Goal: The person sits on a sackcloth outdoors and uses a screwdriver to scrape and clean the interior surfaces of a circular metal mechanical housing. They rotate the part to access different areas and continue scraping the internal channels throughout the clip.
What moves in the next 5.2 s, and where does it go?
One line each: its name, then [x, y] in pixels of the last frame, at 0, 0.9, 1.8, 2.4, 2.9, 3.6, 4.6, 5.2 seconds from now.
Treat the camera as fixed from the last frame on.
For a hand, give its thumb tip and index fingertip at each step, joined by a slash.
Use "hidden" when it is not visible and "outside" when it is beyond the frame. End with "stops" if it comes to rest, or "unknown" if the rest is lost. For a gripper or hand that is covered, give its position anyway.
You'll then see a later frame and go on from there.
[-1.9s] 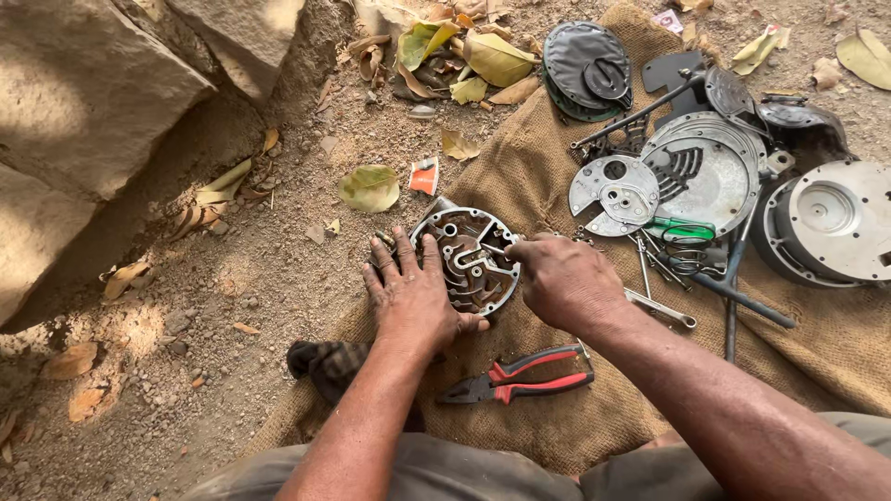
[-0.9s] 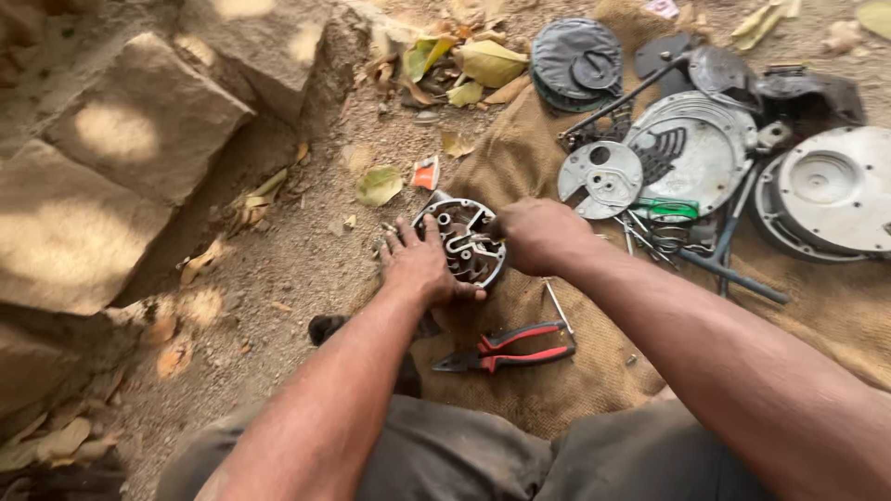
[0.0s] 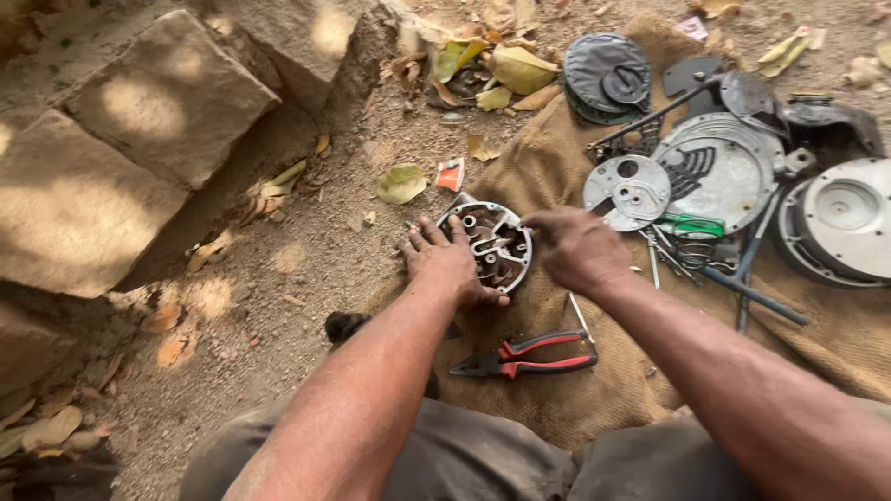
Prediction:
yellow-handled scraping tool: [526, 231] [514, 245] [514, 233] [514, 237] [517, 228] [518, 238] [533, 215] [534, 229]
right hand: [535, 235]/[521, 232] [535, 248]/[515, 244] [524, 252]/[523, 247] [538, 241]/[519, 245] [527, 245]/[518, 243] [539, 234]/[523, 241] [549, 206]/[539, 208] [547, 226]/[532, 225]

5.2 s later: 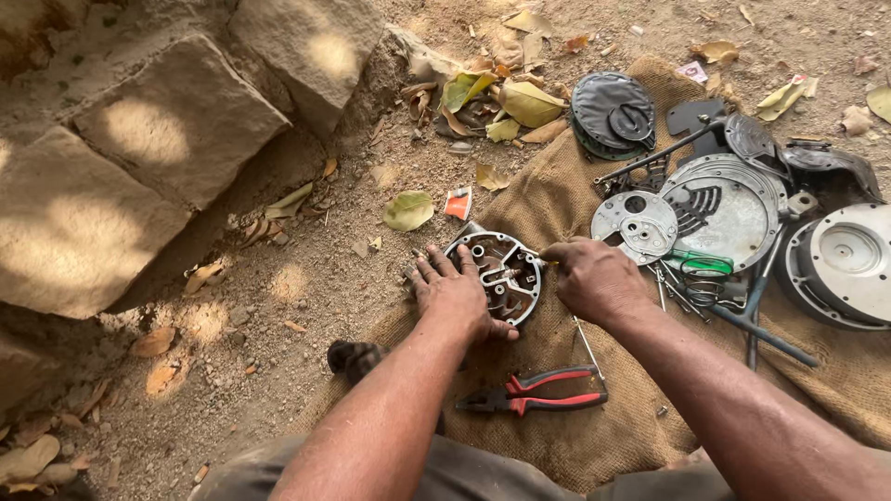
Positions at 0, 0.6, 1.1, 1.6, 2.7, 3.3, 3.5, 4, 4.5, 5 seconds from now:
yellow-handled scraping tool: [547, 262] [543, 262] [540, 263] hidden [533, 254] [570, 297] [593, 307] [588, 289] [616, 212] [605, 247]
round metal housing with rusty channels: [491, 280] [497, 276] [497, 275] [498, 275] [487, 276] [496, 299] [498, 311] [504, 298] stops
right hand: [561, 259]/[545, 257] [552, 257]/[541, 254] [545, 256]/[530, 255] [542, 252]/[532, 249] [541, 251]/[530, 248] [584, 302]/[560, 293] [606, 317]/[594, 300] [605, 299]/[579, 273] [592, 225]/[590, 239] [574, 262]/[580, 257]

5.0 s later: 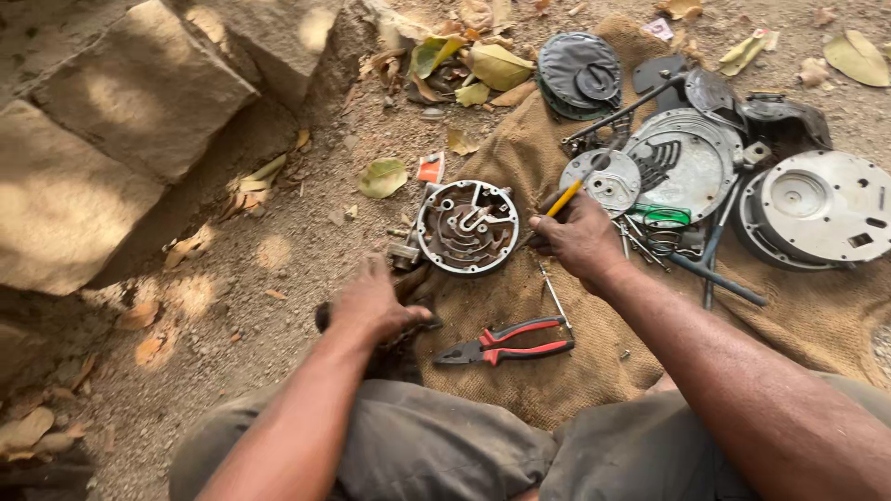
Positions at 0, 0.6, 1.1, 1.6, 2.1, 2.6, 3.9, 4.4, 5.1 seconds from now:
yellow-handled scraping tool: [561, 202] [552, 211] [550, 213] [549, 221] [558, 218] [568, 206] [561, 207] [553, 209] [547, 217]
round metal housing with rusty channels: [468, 227] [468, 227] [444, 226] [438, 232] [439, 230] [441, 227] [442, 228] [437, 227] [435, 232]
left hand: [432, 317]/[374, 248] [445, 309]/[370, 249] [433, 271]/[392, 241] [444, 276]/[403, 238] [449, 279]/[405, 244] [448, 279]/[407, 238] [450, 277]/[404, 240] [447, 278]/[404, 243] [448, 279]/[404, 249]
right hand: [533, 218]/[539, 213] [523, 236]/[533, 217] [521, 243]/[529, 227] [525, 241]/[534, 225] [523, 239]/[536, 222] [527, 237]/[537, 222] [521, 238]/[532, 225] stops

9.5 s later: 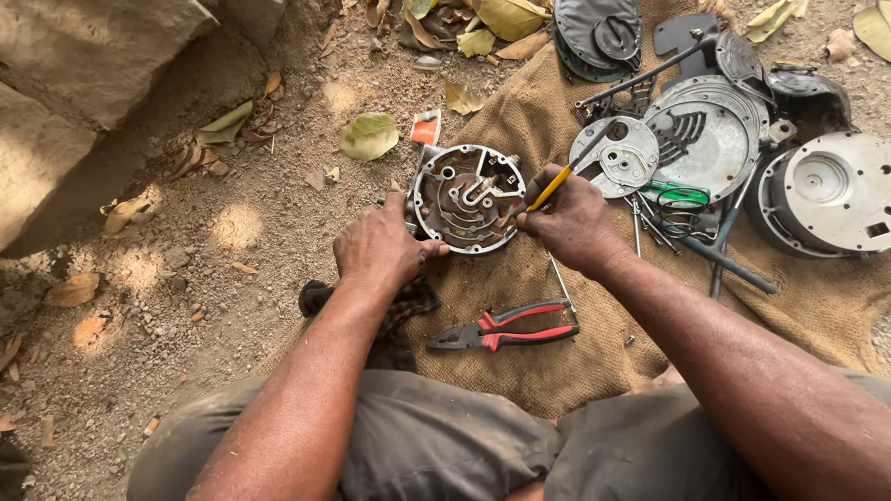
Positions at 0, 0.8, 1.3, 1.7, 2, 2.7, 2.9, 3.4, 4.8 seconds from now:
yellow-handled scraping tool: [551, 186] [545, 193] [526, 214] [496, 226] [510, 228] [516, 236] [516, 236] [520, 229] [512, 223]
right hand: [522, 219]/[532, 208] [517, 223]/[531, 214] [491, 238]/[500, 229] [468, 254]/[474, 247] [470, 248]/[481, 242] [477, 255]/[492, 249] [484, 254]/[495, 246] [483, 249]/[495, 242] [466, 234]/[468, 228]

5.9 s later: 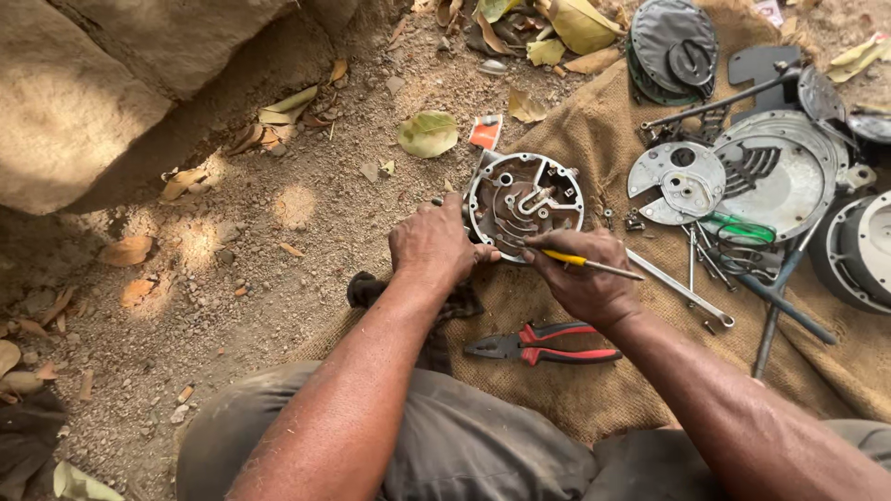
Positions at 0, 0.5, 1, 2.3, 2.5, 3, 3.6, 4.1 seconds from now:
yellow-handled scraping tool: [568, 259] [568, 233] [567, 234] [579, 224] [563, 232] [547, 245] [625, 188] outside
left hand: [504, 257]/[451, 202] [502, 257]/[450, 204] [501, 257]/[452, 201] [502, 257]/[449, 204] [500, 256]/[448, 198] [501, 254]/[452, 195] [498, 255]/[453, 192] [480, 226]/[427, 183]
right hand: [524, 253]/[526, 247] [526, 239]/[533, 242] [528, 237]/[529, 232] [532, 225]/[531, 227] [520, 237]/[521, 232] [516, 239]/[517, 237] [576, 180]/[584, 184] [811, 181]/[795, 180]

